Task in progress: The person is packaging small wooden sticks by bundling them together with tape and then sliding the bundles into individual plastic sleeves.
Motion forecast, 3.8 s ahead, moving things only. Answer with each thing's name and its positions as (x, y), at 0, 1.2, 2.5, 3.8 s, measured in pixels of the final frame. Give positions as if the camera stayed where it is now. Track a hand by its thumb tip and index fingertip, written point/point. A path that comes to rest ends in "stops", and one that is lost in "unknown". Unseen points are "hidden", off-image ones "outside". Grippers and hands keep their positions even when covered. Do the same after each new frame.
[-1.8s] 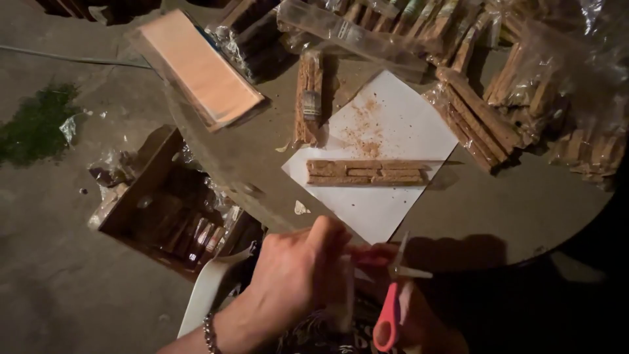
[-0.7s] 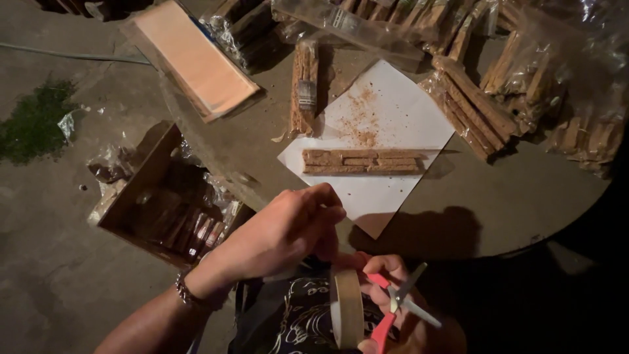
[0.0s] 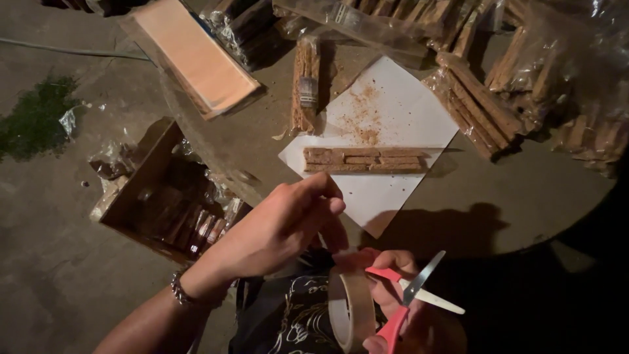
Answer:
red-handled scissors: (403, 297) (400, 292) (483, 309) (547, 208)
roll of clear tape: (351, 309) (356, 309) (396, 299) (461, 205)
left hand: (341, 205)/(335, 226) (334, 207)/(338, 227) (68, 32)/(90, 22) (290, 276)/(291, 283)
right hand: (369, 346)/(375, 268) (389, 310)/(382, 264) (449, 316)/(438, 294) (525, 229)/(562, 203)

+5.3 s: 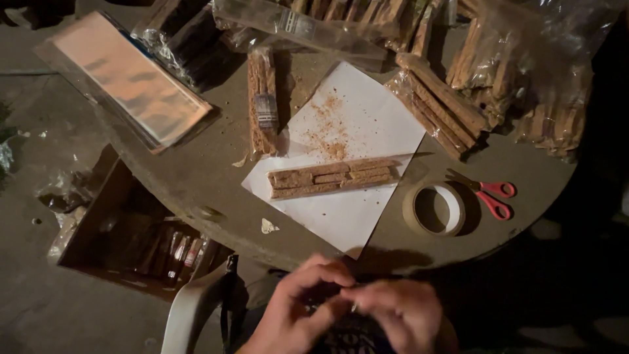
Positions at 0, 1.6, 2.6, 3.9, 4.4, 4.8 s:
roll of clear tape: (434, 208) (434, 208) (434, 208) (376, 247) (379, 249) (373, 245)
left hand: (348, 304)/(353, 289) (399, 305)/(404, 290) (413, 325)/(403, 310) (362, 266)/(366, 260) (358, 263)/(364, 270) (359, 265)/(359, 268)
right hand: (357, 308)/(344, 305) (539, 325)/outside (433, 243)/(450, 222) (365, 276)/(374, 277) (361, 278)/(380, 279) (358, 276)/(369, 272)

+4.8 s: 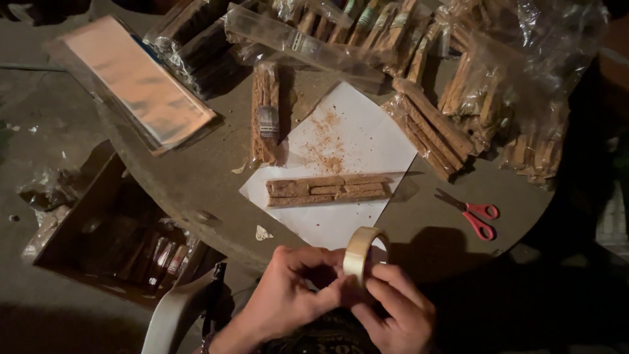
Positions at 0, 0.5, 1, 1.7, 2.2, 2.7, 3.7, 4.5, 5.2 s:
roll of clear tape: (365, 261) (366, 261) (368, 263) (342, 268) (342, 269) (341, 264) (341, 257) (344, 242) (362, 260)
left hand: (352, 278)/(351, 281) (351, 278)/(358, 273) (358, 322)/(359, 270) (329, 274)/(326, 280) (317, 282)/(334, 280) (329, 288)/(339, 279) (338, 287)/(345, 273) (341, 290)/(338, 277) (341, 290)/(356, 270)
right hand: (350, 290)/(360, 286) (348, 290)/(362, 284) (354, 304)/(367, 267) (361, 272)/(351, 271) (363, 254)/(359, 269) (348, 274)/(355, 278) (365, 259)/(350, 266) (371, 291)/(388, 213) (336, 294)/(367, 212)

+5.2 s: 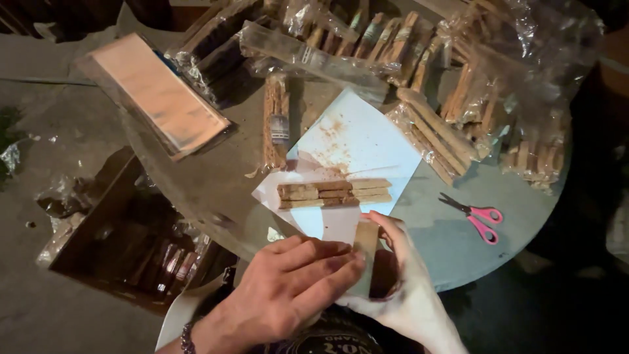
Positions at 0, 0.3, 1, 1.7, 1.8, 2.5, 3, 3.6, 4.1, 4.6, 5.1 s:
roll of clear tape: (366, 260) (370, 256) (369, 264) (360, 241) (361, 246) (356, 289) (343, 323) (341, 337) outside outside outside
left hand: (344, 280)/(359, 262) (352, 279)/(362, 274) (347, 225)/(348, 193) (366, 242)/(362, 244) (365, 243)/(364, 247) (362, 198)/(341, 218) (366, 252)/(338, 278) (348, 237)/(332, 261) (366, 255)/(340, 278) (376, 282)/(335, 293) (364, 274)/(325, 281)
right hand: (340, 292)/(370, 214) (352, 286)/(370, 211) (344, 306)/(370, 221) (357, 289)/(372, 250) (357, 284)/(361, 266) (357, 319)/(355, 320) outside/(346, 328) outside outside (486, 227)/(484, 211) (483, 235)/(484, 211)

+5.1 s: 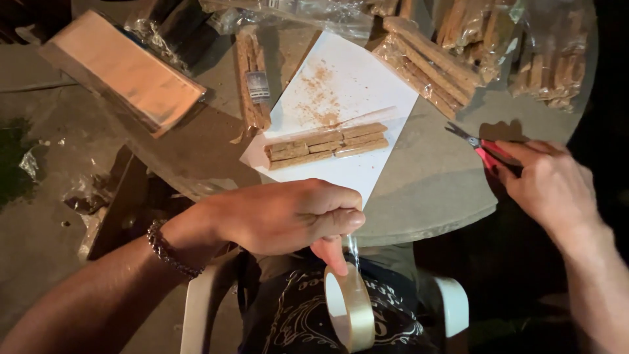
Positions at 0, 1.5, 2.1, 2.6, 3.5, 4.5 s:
red-handled scissors: (482, 148) (411, 304) (441, 289) (428, 268) (419, 233) (406, 233)
roll of clear tape: (349, 308) (359, 307) (356, 298) (358, 292) (362, 262) (352, 261)
left hand: (361, 221)/(322, 233) (371, 215)/(335, 227) (353, 208)/(324, 227) (327, 223)/(314, 243) (56, 136)/(60, 146) (102, 178)/(139, 174)
right hand: (499, 169)/(500, 143) (445, 313)/(423, 312) (385, 343)/(399, 249) (383, 314)/(395, 247) (421, 242)/(403, 217) (386, 271)/(386, 221)

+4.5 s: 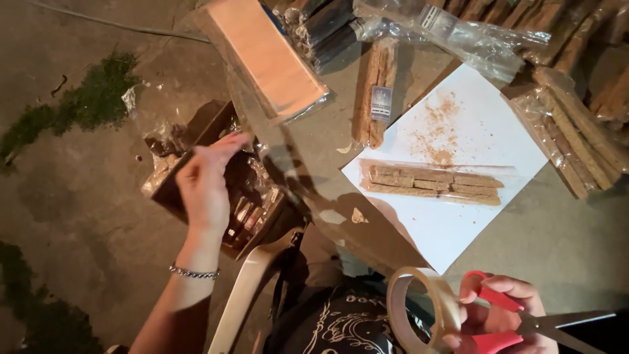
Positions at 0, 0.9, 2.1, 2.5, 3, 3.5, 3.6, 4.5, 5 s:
red-handled scissors: (523, 324) (486, 346) (478, 340) (473, 325) (545, 353) outside outside (628, 231) (628, 231)
roll of clear tape: (424, 312) (425, 268) (433, 340) (430, 351) (456, 353) (613, 235) (608, 232) stops
left hand: (216, 149)/(245, 154) (428, 311)/(430, 299) (438, 343)/(423, 313) (435, 339)/(447, 334) outside/(428, 344) (404, 335)/(414, 316) (401, 333)/(408, 317) (254, 201)/(250, 190) (255, 147)/(263, 148)
right hand: (467, 343)/(485, 291) (422, 335)/(473, 297) outside/(450, 308) outside/(441, 302) outside/(487, 320) (619, 243)/outside outside unknown

